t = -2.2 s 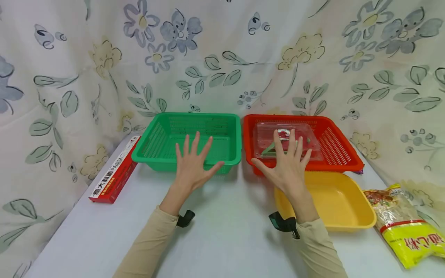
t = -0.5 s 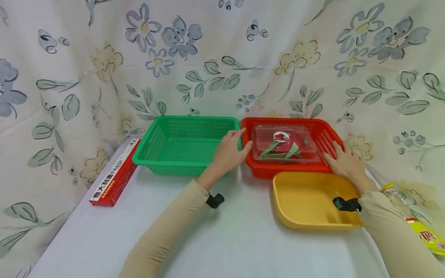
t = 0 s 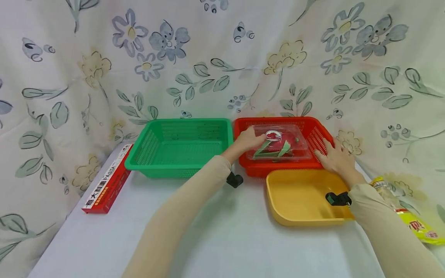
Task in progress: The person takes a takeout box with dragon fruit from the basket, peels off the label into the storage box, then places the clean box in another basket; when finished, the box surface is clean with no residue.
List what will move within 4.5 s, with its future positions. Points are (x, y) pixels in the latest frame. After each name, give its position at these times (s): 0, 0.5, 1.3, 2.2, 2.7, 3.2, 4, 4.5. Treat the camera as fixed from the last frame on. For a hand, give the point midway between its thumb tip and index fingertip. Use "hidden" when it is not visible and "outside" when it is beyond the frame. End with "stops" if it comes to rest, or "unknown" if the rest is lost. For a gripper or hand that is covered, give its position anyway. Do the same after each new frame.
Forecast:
clear plastic takeout box with dragon fruit: (280, 143) (285, 142) (292, 140) (292, 142) (293, 143) (292, 142) (281, 141) (279, 138)
round red and white sticker label: (274, 135) (282, 134) (293, 131) (292, 134) (292, 135) (291, 135) (278, 134) (275, 130)

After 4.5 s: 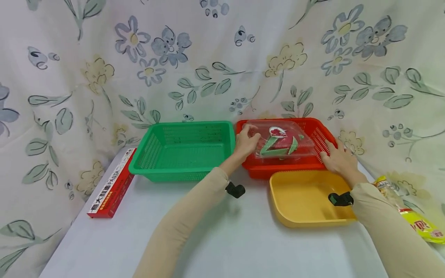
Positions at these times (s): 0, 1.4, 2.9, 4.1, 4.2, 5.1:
clear plastic takeout box with dragon fruit: (281, 140) (257, 153) (215, 188) (212, 210) (211, 211) (206, 208)
round red and white sticker label: (277, 132) (252, 145) (209, 178) (211, 202) (210, 202) (202, 198)
left hand: (258, 131) (221, 149) (173, 185) (177, 202) (176, 203) (169, 202)

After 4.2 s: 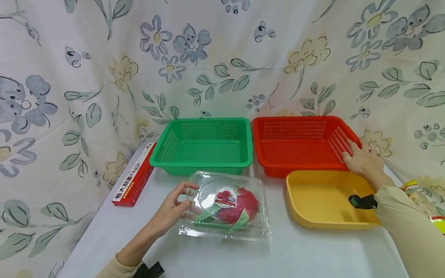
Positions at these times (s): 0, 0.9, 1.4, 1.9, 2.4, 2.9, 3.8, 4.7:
round red and white sticker label: (226, 197) (218, 193) stops
right hand: (348, 144) (348, 144) (348, 143) (349, 145) (335, 139) (299, 141) (250, 155) (224, 187)

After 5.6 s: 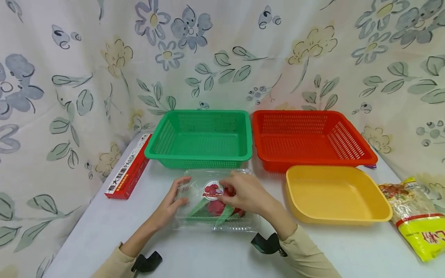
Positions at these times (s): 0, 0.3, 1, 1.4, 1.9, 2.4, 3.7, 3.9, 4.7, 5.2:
round red and white sticker label: (213, 190) (213, 190) (213, 190) (213, 190) (213, 190) (212, 191) (213, 193) (213, 193) (214, 192) (233, 183)
right hand: (222, 199) (216, 196) (212, 189) (209, 187) (209, 189) (211, 189) (213, 190) (215, 189) (219, 186) (236, 174)

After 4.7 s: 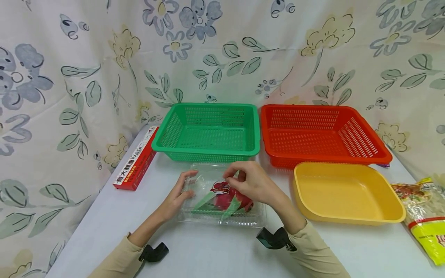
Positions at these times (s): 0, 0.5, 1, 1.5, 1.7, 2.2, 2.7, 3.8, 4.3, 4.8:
round red and white sticker label: (221, 187) (240, 179) (266, 169) (288, 167) (298, 166) (321, 171) (329, 178) (330, 189) (326, 190) (323, 191)
right hand: (226, 181) (244, 170) (270, 163) (292, 160) (303, 159) (328, 164) (335, 173) (335, 184) (334, 186) (332, 187)

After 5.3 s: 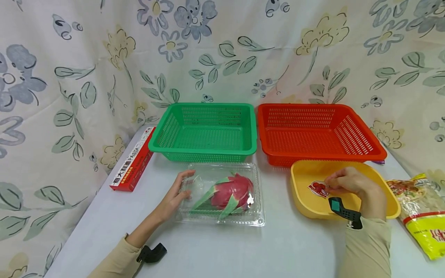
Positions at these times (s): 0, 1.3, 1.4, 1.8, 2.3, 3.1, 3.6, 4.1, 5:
left hand: (191, 182) (191, 182) (190, 181) (189, 182) (187, 182) (186, 183) (186, 184) (184, 183) (171, 152)
right hand: (327, 185) (333, 173) (329, 168) (295, 162) (257, 176) (247, 177) (246, 175) stops

